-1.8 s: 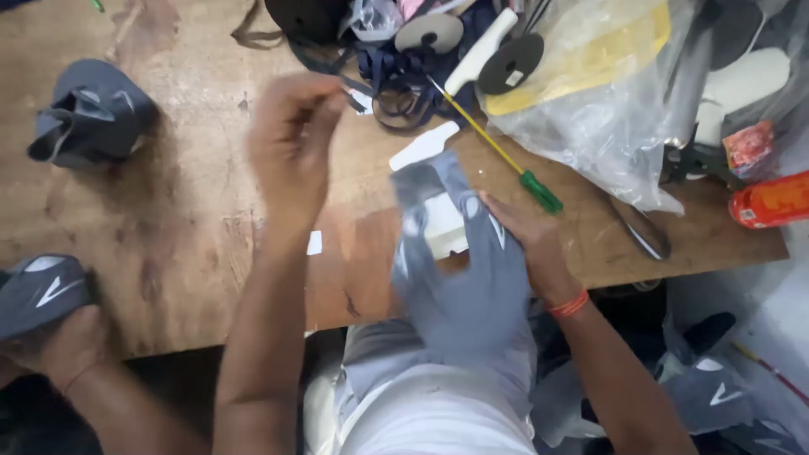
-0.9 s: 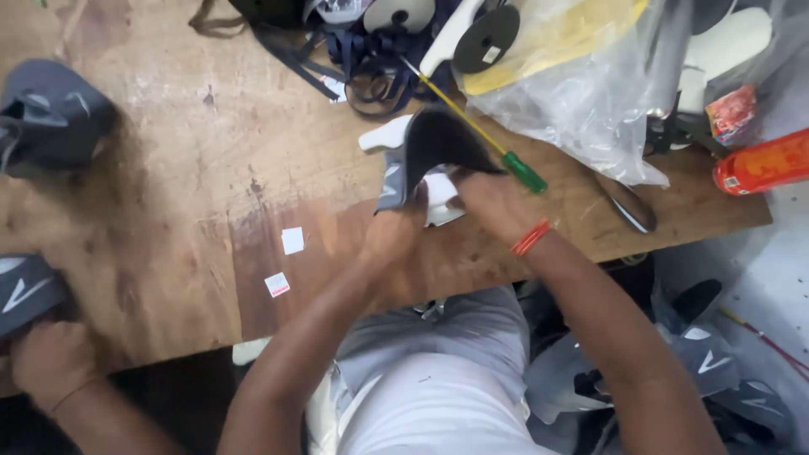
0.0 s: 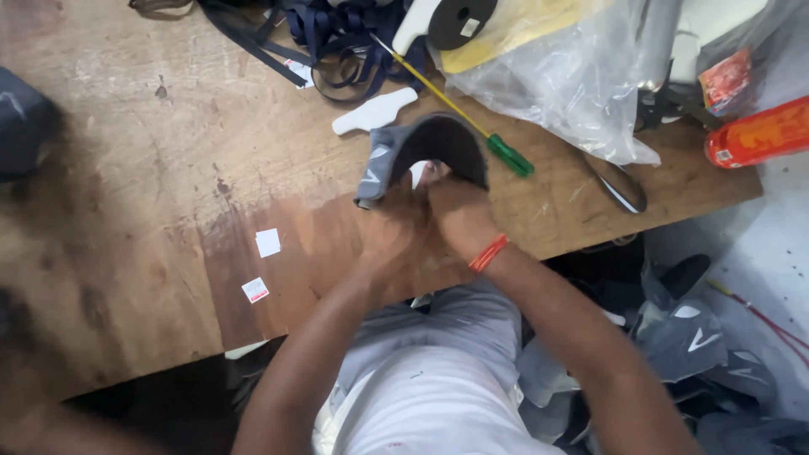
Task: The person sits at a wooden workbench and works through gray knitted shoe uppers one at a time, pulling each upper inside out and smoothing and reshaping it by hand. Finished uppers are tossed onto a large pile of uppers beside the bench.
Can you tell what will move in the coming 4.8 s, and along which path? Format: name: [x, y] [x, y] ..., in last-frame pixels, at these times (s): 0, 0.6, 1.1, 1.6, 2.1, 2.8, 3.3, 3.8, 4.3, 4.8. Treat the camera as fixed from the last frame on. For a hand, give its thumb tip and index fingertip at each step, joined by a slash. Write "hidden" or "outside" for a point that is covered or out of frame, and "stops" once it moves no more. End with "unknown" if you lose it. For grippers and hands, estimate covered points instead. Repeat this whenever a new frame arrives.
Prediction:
gray knitted shoe upper: [417, 154] [435, 158] [415, 167] [434, 129] [424, 137] [423, 184] [444, 167] [423, 146] [423, 164] [424, 154]
left hand: [428, 201]/[426, 170] [430, 205]/[428, 177] [425, 203]/[415, 180] [434, 212]/[426, 182] [432, 213]/[424, 195] [416, 210]/[417, 196] [410, 159]/[414, 152] [404, 189]/[411, 179] [414, 213]/[422, 195] [423, 176]/[426, 172]
right hand: [439, 188]/[440, 179] [458, 190]/[449, 170] [415, 184]/[419, 178] [428, 169]/[431, 171] [424, 182]/[424, 179] [428, 197]/[418, 172] [444, 192]/[439, 184] [447, 204]/[444, 206] [443, 189]/[444, 186] [456, 214]/[443, 193]

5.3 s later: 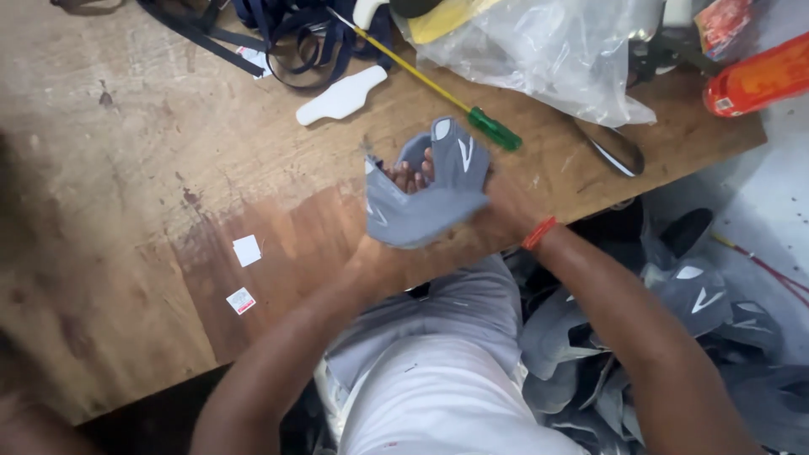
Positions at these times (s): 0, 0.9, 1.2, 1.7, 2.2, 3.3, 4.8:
gray knitted shoe upper: [427, 190] [443, 179] [394, 162] [373, 179] [379, 173] [384, 176] [369, 179]
left hand: [431, 198]/[421, 172] [418, 215]/[423, 183] [383, 191]/[383, 169] [376, 187]/[378, 160] [408, 172]/[411, 147] [397, 177]/[398, 148] [403, 227]/[414, 194]
right hand: [445, 189]/[426, 160] [426, 204]/[406, 169] [408, 203]/[412, 189] [414, 196]/[410, 172] [433, 194]/[423, 172] [448, 209]/[440, 189] [415, 189]/[409, 148]

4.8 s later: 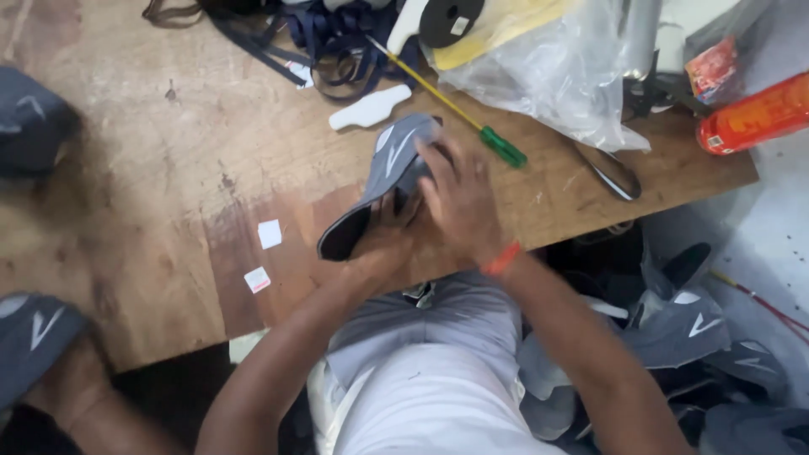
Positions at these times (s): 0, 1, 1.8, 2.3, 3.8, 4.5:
gray knitted shoe upper: [383, 177] [430, 162] [436, 172] [438, 164] [428, 172] [435, 159]
left hand: [411, 228]/[423, 199] [390, 191]/[383, 174] [409, 192]/[409, 170] [399, 198]/[402, 184] [436, 247]/[424, 221] [386, 176]/[394, 124]
right hand: [423, 181]/[419, 143] [414, 168]/[410, 157] [417, 170]/[411, 151] [426, 167]/[424, 154] [416, 195]/[401, 172] [437, 190]/[433, 165]

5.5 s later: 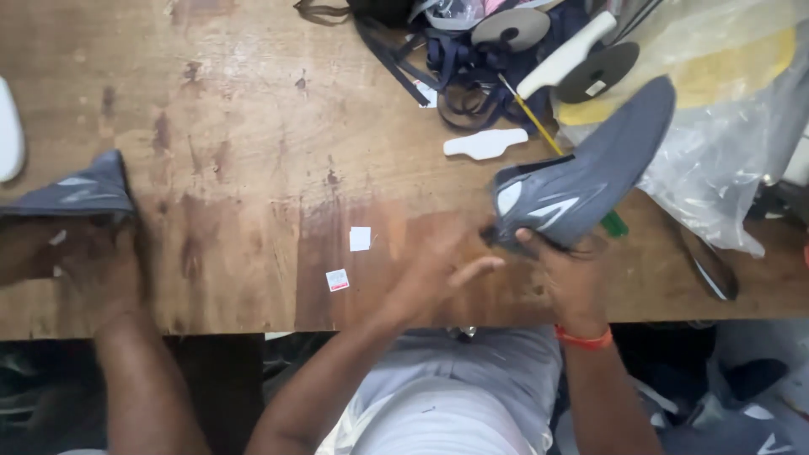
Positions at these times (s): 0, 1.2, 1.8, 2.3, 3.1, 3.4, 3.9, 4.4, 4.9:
gray knitted shoe upper: [584, 177] outside stops
green-handled yellow screwdriver: [550, 142] [542, 146] [523, 214] [222, 96] [225, 89] stops
left hand: [496, 263]/[477, 209] [694, 439]/[773, 442] [501, 301]/[493, 263] [240, 143]/[223, 135] outside [435, 208]/[445, 214] [456, 242]/[454, 239] [450, 243]/[452, 238] [450, 245]/[451, 242]
right hand: [512, 235]/[518, 221] [549, 206]/[574, 181] [516, 276]/[501, 263] [517, 263]/[525, 244] [526, 266]/[532, 248] [532, 261]/[536, 242] [527, 255]/[542, 230] [509, 252]/[528, 218] [511, 253]/[528, 219]

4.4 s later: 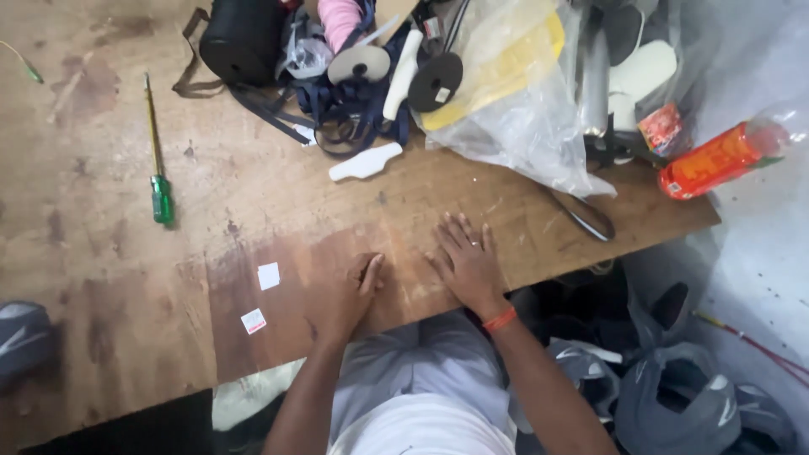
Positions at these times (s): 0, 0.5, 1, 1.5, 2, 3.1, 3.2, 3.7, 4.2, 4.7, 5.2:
left hand: [377, 264]/[381, 262] [377, 266]/[380, 265] [374, 264]/[380, 263] [370, 262]/[378, 261] [370, 263]/[376, 262] [375, 260]/[378, 257] [374, 246]/[375, 241] [365, 224]/[368, 224] [367, 226]/[368, 225] [368, 227]/[368, 226] [359, 218]/[360, 215]
right hand: [430, 262]/[439, 230] [431, 261]/[439, 230] [429, 263]/[438, 232] [432, 244]/[443, 209] stops

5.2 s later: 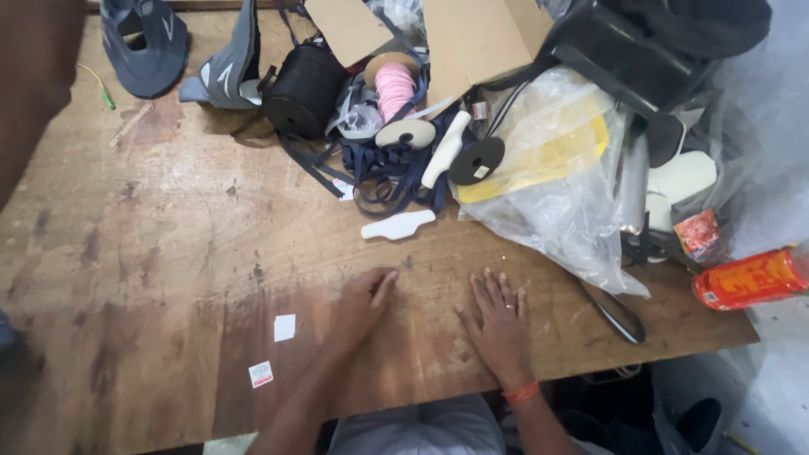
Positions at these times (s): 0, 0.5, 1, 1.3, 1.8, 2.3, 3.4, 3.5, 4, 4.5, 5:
gray knitted shoe upper: [227, 72] [219, 72] [246, 157] [376, 275] [474, 416] outside [434, 308] [439, 309] [461, 269] [457, 290] [448, 278]
gray knitted shoe upper: hidden hidden [245, 82] [231, 170] stops
left hand: [391, 274]/[392, 269] [255, 93]/[244, 86] [230, 218]/[228, 216] [320, 321]/[327, 311] [406, 378]/[400, 339] [421, 359]/[433, 309] [440, 356]/[443, 338] [434, 346]/[440, 326] [446, 291]/[446, 287] [454, 339]/[456, 307] [451, 344]/[446, 326]
right hand: [459, 311]/[475, 277] [459, 315]/[472, 280] [467, 316]/[481, 282] [471, 338]/[498, 294] [504, 386]/[486, 346] [513, 403]/[494, 370] [463, 365]/[461, 363] [429, 367]/[423, 355] [469, 307]/[469, 299] [469, 314]/[467, 310] [447, 315]/[453, 305]

